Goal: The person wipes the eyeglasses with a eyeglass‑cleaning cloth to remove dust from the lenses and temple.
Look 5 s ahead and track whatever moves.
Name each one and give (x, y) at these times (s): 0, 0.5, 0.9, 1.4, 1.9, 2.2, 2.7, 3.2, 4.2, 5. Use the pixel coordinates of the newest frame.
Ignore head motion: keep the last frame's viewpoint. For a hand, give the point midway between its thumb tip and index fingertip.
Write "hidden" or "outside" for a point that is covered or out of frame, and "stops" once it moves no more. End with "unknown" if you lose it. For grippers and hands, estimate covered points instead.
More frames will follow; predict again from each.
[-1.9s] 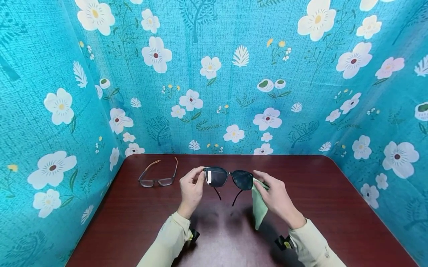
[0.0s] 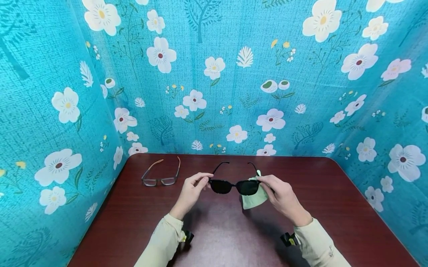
black sunglasses: (234, 185) (233, 186) (232, 186) (232, 184) (232, 184) (234, 184) (234, 184) (235, 187) (237, 193) (238, 197)
light green cleaning cloth: (254, 197) (252, 196) (253, 198) (255, 199) (260, 196) (255, 194) (256, 193) (254, 196) (259, 192) (262, 188)
left hand: (214, 178) (213, 177) (214, 181) (214, 181) (214, 181) (216, 182) (216, 182) (218, 184) (223, 188) (224, 190)
right hand: (262, 183) (259, 188) (259, 189) (263, 187) (268, 180) (266, 180) (261, 183) (265, 187) (270, 185) (277, 182)

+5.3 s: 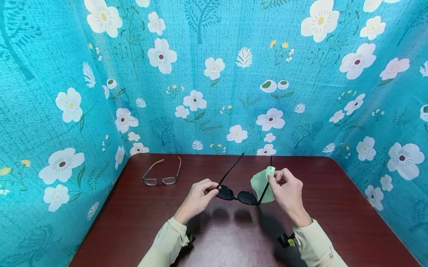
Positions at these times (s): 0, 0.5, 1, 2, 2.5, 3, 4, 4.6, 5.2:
black sunglasses: (237, 196) (237, 196) (235, 195) (235, 196) (235, 199) (237, 200) (235, 202) (235, 193) (233, 182)
light green cleaning cloth: (263, 185) (264, 184) (265, 184) (266, 184) (266, 188) (266, 186) (266, 184) (258, 188) (260, 194)
left hand: (223, 190) (223, 191) (223, 191) (224, 192) (224, 193) (225, 194) (223, 193) (220, 187) (217, 181)
right hand: (278, 179) (280, 177) (281, 176) (285, 173) (285, 174) (286, 173) (282, 172) (272, 176) (269, 176)

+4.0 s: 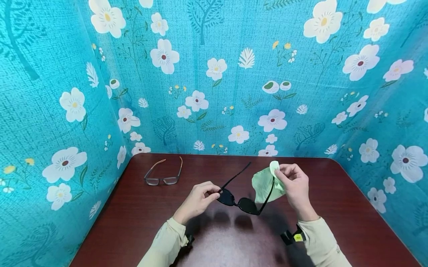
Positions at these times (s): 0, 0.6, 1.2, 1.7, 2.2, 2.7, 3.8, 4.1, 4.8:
black sunglasses: (237, 202) (236, 193) (234, 183) (235, 183) (241, 185) stops
light green cleaning cloth: (267, 185) (260, 189) (261, 195) (259, 200) (252, 192) (249, 191) (250, 201) (252, 200) (255, 205)
left hand: (224, 194) (221, 187) (218, 181) (221, 182) (226, 185) stops
right hand: (284, 173) (274, 177) (271, 177) (264, 180) (253, 184) (251, 190) (251, 190) (253, 188) (257, 186)

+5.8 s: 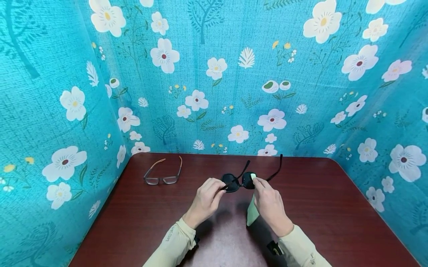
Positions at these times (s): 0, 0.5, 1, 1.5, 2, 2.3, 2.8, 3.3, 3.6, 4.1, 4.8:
light green cleaning cloth: (253, 208) (253, 209) (251, 210) (249, 209) (243, 202) (243, 200) (245, 200) (246, 203) (244, 205) stops
right hand: (258, 183) (257, 182) (252, 183) (248, 184) (246, 184) (246, 184) (244, 186) (243, 191) (242, 191) (242, 189) (243, 187)

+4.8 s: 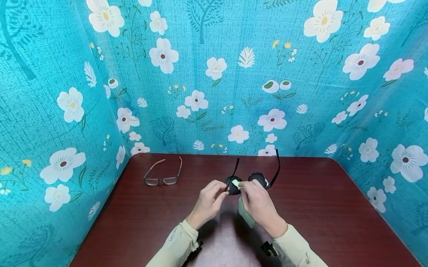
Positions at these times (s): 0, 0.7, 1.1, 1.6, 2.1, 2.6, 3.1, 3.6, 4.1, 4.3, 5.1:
black sunglasses: (245, 183) (245, 183) (246, 184) (246, 185) (247, 187) (246, 186) (244, 185) (245, 186) (245, 188) (238, 181) (229, 184)
light green cleaning cloth: (244, 208) (245, 209) (244, 209) (248, 211) (249, 213) (244, 210) (242, 210) (243, 209) (244, 209) (241, 209) (239, 198)
left hand: (232, 192) (232, 192) (233, 193) (232, 192) (231, 191) (230, 190) (230, 191) (230, 190) (228, 188) (227, 186) (225, 181)
right hand: (243, 188) (242, 187) (242, 186) (237, 188) (236, 192) (235, 194) (234, 196) (235, 198) (236, 197) (238, 197) (243, 186)

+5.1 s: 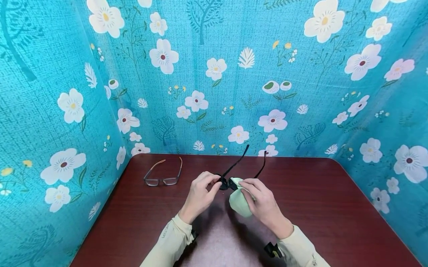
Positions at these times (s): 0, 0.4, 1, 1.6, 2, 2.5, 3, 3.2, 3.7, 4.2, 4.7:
black sunglasses: (229, 185) (231, 185) (228, 186) (226, 192) (225, 194) (225, 197) (224, 200) (224, 202) (223, 205) stops
left hand: (225, 181) (226, 180) (231, 184) (233, 186) (234, 188) (234, 190) (233, 191) (232, 192) (231, 193) (229, 192) (227, 191)
right hand: (243, 187) (245, 186) (245, 182) (238, 184) (238, 184) (238, 185) (240, 186) (241, 186) (245, 186) (246, 184) (249, 181)

